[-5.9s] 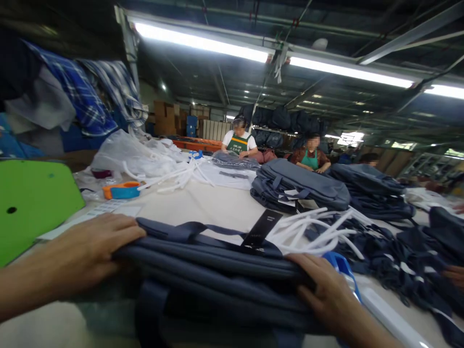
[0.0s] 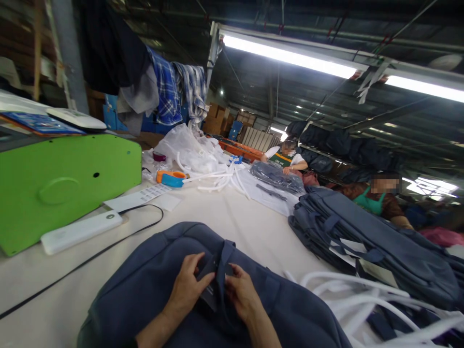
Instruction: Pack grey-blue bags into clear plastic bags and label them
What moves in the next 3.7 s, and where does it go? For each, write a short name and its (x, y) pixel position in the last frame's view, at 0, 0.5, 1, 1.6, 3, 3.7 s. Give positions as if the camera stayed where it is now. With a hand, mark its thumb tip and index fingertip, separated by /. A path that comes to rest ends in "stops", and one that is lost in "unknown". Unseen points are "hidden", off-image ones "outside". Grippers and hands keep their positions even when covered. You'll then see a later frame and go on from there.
black and white paper hang tags: (211, 280) (210, 274) (212, 276) (238, 269) (231, 282) (205, 275)
left hand: (212, 274)/(210, 261) (209, 281)/(209, 280) (209, 275)/(213, 262) (214, 295)/(226, 272) (226, 320)/(229, 278) (202, 289)/(201, 296)
right hand: (222, 275)/(223, 266) (224, 281)/(228, 253) (218, 282)/(223, 252) (246, 266)/(238, 269) (241, 283)/(231, 276) (198, 289)/(211, 270)

